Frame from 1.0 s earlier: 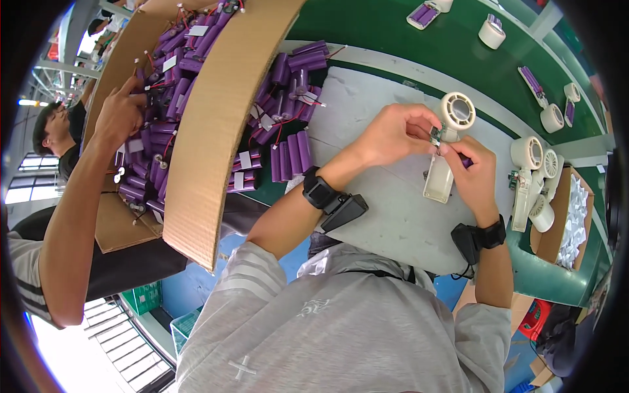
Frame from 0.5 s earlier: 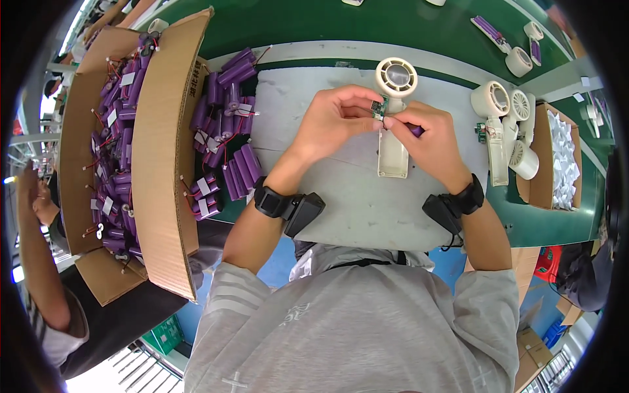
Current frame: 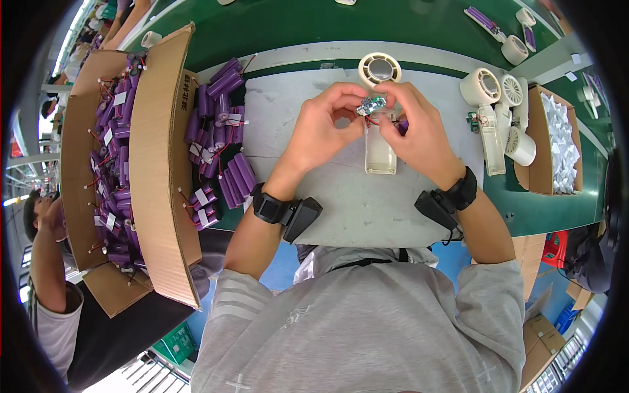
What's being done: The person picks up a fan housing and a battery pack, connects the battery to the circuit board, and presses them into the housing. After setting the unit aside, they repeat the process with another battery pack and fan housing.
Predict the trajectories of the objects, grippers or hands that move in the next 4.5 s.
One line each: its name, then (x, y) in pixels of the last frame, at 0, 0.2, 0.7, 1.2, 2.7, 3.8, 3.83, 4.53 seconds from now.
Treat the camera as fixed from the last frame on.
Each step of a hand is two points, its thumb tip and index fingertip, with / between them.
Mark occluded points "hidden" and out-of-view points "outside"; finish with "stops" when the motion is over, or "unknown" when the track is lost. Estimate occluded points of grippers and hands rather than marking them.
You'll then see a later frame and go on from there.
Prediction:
white handheld fan housing: (380, 126) (380, 126) (380, 126) (380, 126) (384, 125) (362, 112) (362, 112) hidden
small green circuit board: (371, 105) (377, 108) (381, 108) (382, 118) (378, 121) (361, 107) (361, 106) hidden
left hand: (364, 120)/(372, 96) (362, 121)/(370, 100) (359, 120)/(370, 103) (364, 125)/(373, 107) (365, 123)/(391, 111) (355, 118)/(365, 100) (354, 117)/(365, 99) unknown
right hand: (377, 115)/(378, 91) (377, 119)/(376, 94) (377, 118)/(378, 94) (390, 121)/(388, 107) (390, 124)/(396, 108) (404, 128)/(409, 123) (404, 128)/(409, 123) (409, 125)/(411, 125)

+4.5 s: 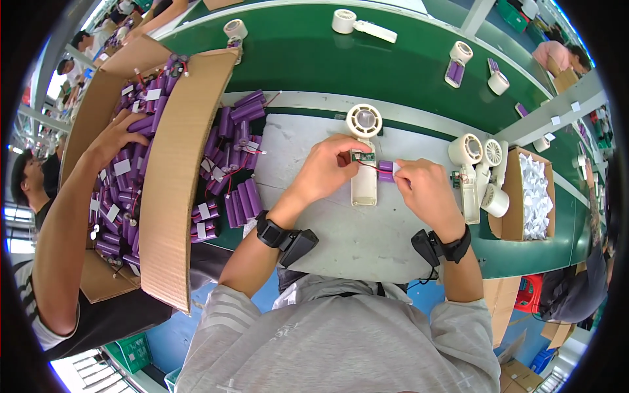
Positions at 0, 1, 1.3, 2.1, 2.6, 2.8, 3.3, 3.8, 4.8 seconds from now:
purple battery pack: (390, 172) (396, 173) (396, 173) (381, 194) (384, 185) (393, 180) (380, 190) (372, 190) (369, 184)
white adhesive backing paper: (396, 168) (403, 168) (404, 103) hidden hidden hidden hidden hidden hidden
right hand: (400, 178)/(402, 178) (412, 170)/(411, 170) (415, 147)/(418, 131) (387, 218)/(371, 172) (384, 198)/(376, 177) (388, 188)/(383, 161) (382, 220)/(369, 166) (375, 214)/(372, 164) (372, 207)/(371, 182)

